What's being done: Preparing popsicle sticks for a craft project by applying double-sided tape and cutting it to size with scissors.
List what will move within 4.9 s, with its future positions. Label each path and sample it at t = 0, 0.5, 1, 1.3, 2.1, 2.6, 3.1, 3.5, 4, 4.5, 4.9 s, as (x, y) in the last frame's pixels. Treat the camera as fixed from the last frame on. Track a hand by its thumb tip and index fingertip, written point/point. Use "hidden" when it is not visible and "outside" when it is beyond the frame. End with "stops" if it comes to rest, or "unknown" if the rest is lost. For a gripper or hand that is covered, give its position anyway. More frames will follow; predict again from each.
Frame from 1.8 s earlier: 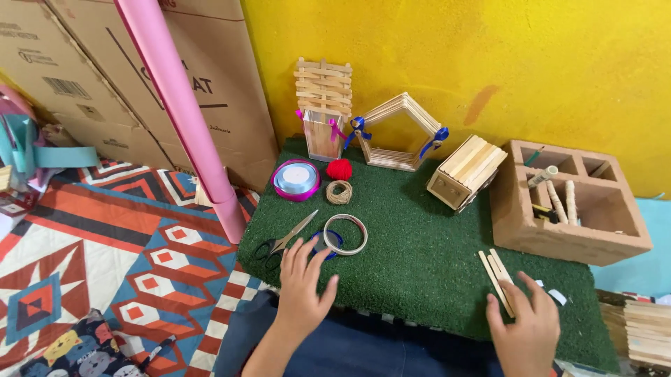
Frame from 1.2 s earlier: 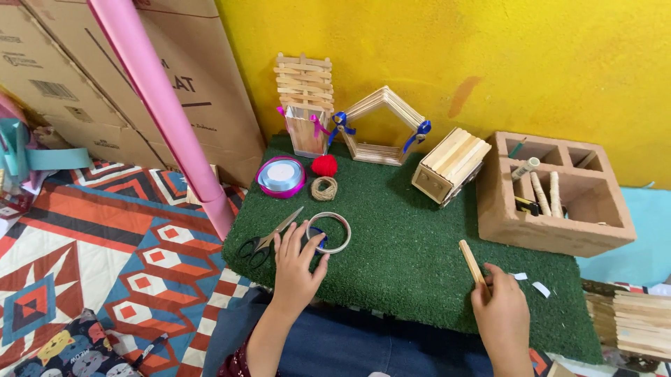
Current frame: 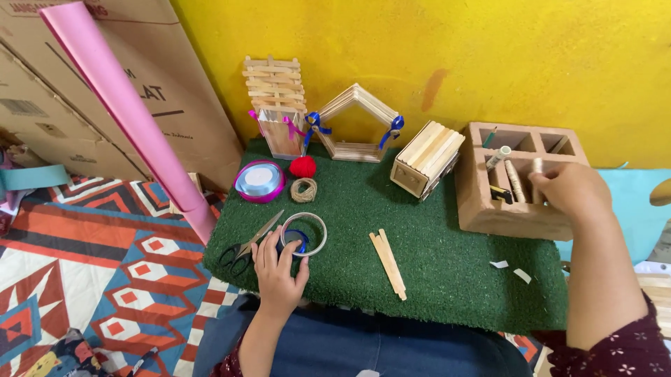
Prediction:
white double-sided tape roll: (303, 234) (283, 227) (291, 231) (292, 221) (238, 208) (240, 220) stops
dark blue ribbon roll: (294, 244) (294, 244) (294, 244) (294, 244) (294, 244) (293, 244) (259, 175) stops
small bunch of popsicle sticks: (389, 264) (389, 264) (389, 264) (389, 264) (389, 264) (389, 264) (389, 264) (389, 264) (389, 264) (385, 255) (456, 244)
large bundle of popsicle sticks: (537, 180) (545, 173) (498, 242) (460, 297) (425, 309) (420, 311) (420, 312) (418, 311) (403, 304) (325, 265) (312, 251)
left hand: (306, 260)/(299, 244) (288, 250)/(280, 238) (293, 252)/(286, 246) (299, 246)/(291, 239) (243, 230)/(237, 224) (303, 259)/(288, 218) (269, 183)/(251, 157) (298, 188)/(285, 159) (346, 227)/(342, 217) (319, 268)/(318, 256) (305, 254)/(307, 245)
right hand: (537, 175)/(547, 193) (553, 168)/(570, 181) unknown

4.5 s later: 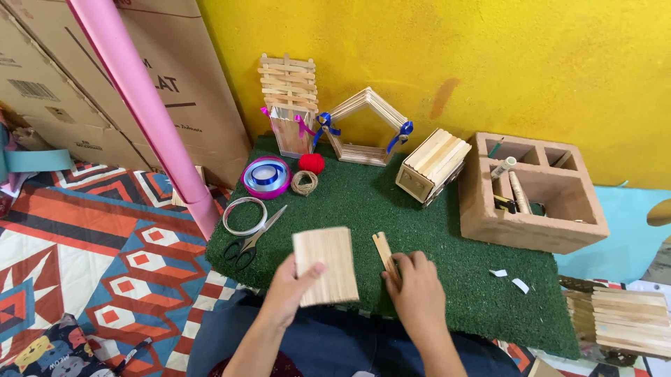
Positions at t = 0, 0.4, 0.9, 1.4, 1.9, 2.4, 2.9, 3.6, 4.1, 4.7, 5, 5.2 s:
small bunch of popsicle sticks: (387, 259) (457, 252) (449, 257) stops
large bundle of popsicle sticks: (325, 266) (313, 251) (314, 251) (314, 251) (314, 251) (315, 249) (318, 249) (346, 255) (355, 254) stops
small white paper scrap: (498, 272) (498, 272) (498, 272) (498, 272) (505, 273) (512, 274) (501, 271) (505, 278) stops
small white paper scrap: (520, 285) (520, 285) (520, 285) (520, 285) (517, 280) (514, 275) (511, 271) (506, 273) stops
left hand: (320, 269)/(318, 256) (306, 254)/(308, 245) (307, 255)/(308, 245) (307, 255)/(308, 245) (307, 254)/(307, 244) (307, 254)/(308, 244) (312, 252)/(311, 243) (347, 271)/(328, 232) (352, 286)/(345, 247) (351, 281)/(345, 253) (351, 287)/(341, 247) (350, 281)/(340, 247)
right hand: (387, 273)/(398, 259) (461, 269)/(468, 264) (451, 277)/(459, 273) (440, 292)/(455, 271) (481, 283)/(480, 265) (522, 285)/(517, 279) (507, 276)/(506, 264) (362, 293)/(359, 260) (366, 286)/(361, 255) (369, 283)/(363, 261) (368, 286)/(376, 252) (370, 282)/(373, 256)

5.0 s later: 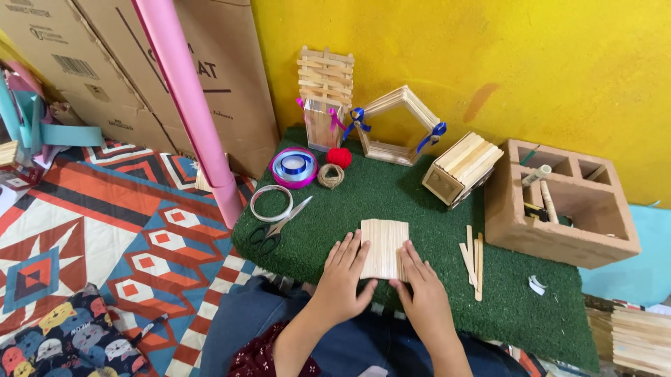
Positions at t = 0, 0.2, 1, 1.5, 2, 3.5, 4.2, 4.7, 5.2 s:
large bundle of popsicle sticks: (384, 249) (382, 245) (385, 240) (385, 237) stops
clear plastic wrapper: hidden hidden hidden hidden hidden (386, 273) (521, 268) (517, 274) (517, 274)
left hand: (375, 282)/(368, 242) (374, 276)/(366, 242) (366, 270)/(367, 247) (366, 268)/(368, 251) (367, 266)/(369, 264) (378, 283)/(381, 273) (368, 257)/(358, 217) (374, 276)/(360, 219) (373, 282)/(361, 226)
right hand: (391, 283)/(402, 249) (393, 279)/(398, 253) (403, 274)/(402, 258) (401, 273)/(402, 257) (403, 271)/(402, 264) (403, 283)/(404, 275) (530, 282)/(538, 278) (430, 260)/(432, 240) (401, 260)/(403, 246)

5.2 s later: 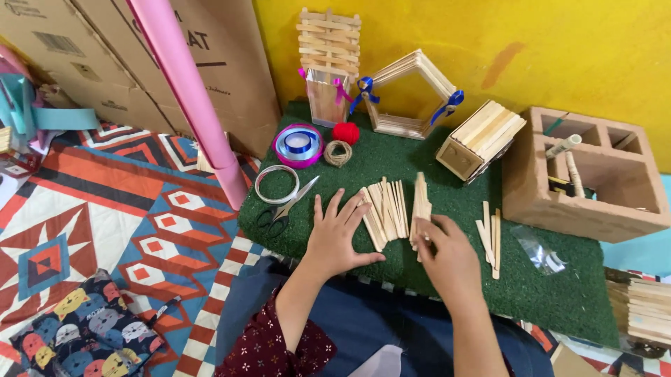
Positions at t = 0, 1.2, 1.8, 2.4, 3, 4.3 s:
large bundle of popsicle sticks: (396, 213) (386, 208) (414, 207) (483, 225) (489, 237) (489, 237)
right hand: (414, 239)/(415, 225) (373, 234)/(400, 195) (412, 227)/(428, 192) (469, 241)/(491, 225) (415, 233)/(410, 224) (504, 254)/(506, 247)

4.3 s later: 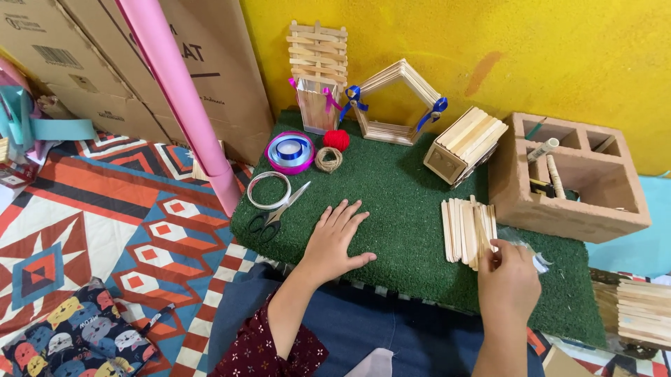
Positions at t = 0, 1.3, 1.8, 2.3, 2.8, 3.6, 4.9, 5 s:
white double-sided tape roll: (268, 190) (305, 200) (394, 268) (378, 255) (365, 260) (220, 218) (358, 253) (362, 251)
black-handled scissors: (275, 215) (275, 215) (275, 215) (275, 215) (275, 215) (275, 215) (457, 277) (451, 270)
left hand: (374, 257)/(366, 213) (294, 213)/(297, 209) (371, 280)/(379, 282) (385, 293)/(387, 281) (384, 289)/(385, 282) (251, 228)/(259, 210) (357, 267)/(357, 235) (362, 266)/(363, 233)
right hand: (490, 256)/(492, 249) (407, 259)/(406, 251) (415, 268)/(409, 254) (387, 287)/(401, 262) (390, 282)/(393, 272) (416, 271)/(413, 262) (435, 294)/(441, 252) (432, 313)/(433, 254)

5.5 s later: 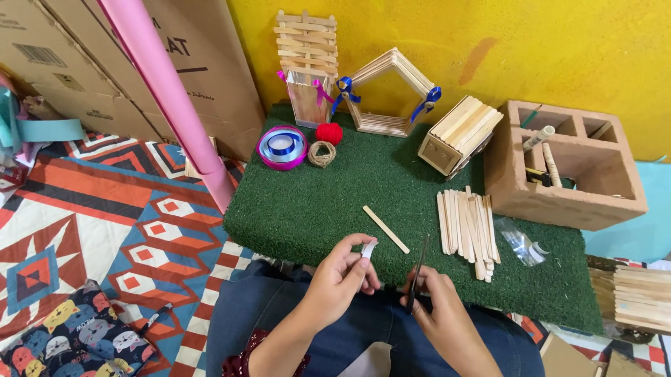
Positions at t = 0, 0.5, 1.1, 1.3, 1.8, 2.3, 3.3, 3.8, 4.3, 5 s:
white double-sided tape roll: (366, 259) (369, 277) (375, 280) (375, 283) (376, 289) (373, 298) (375, 303) (377, 297) stops
black-handled scissors: (417, 275) (421, 278) (411, 297) (413, 299) (414, 302) (411, 308) (410, 315) (416, 307) (417, 299) (417, 298)
left hand: (366, 264)/(373, 241) (369, 275)/(384, 253) (375, 289)/(389, 261) (373, 296)/(390, 268) (372, 304)/(390, 275) (370, 312)/(388, 284) (365, 319)/(393, 266) (381, 295)/(389, 281) (378, 293)/(387, 279) (379, 295)/(384, 290)
right hand: (404, 301)/(408, 276) (426, 311)/(422, 284) (411, 343)/(418, 304) (422, 340)/(422, 310) (431, 334)/(422, 314) (429, 342)/(424, 319) (433, 345)/(420, 304) (434, 339)/(433, 294) (429, 331)/(435, 283) (423, 328)/(435, 278)

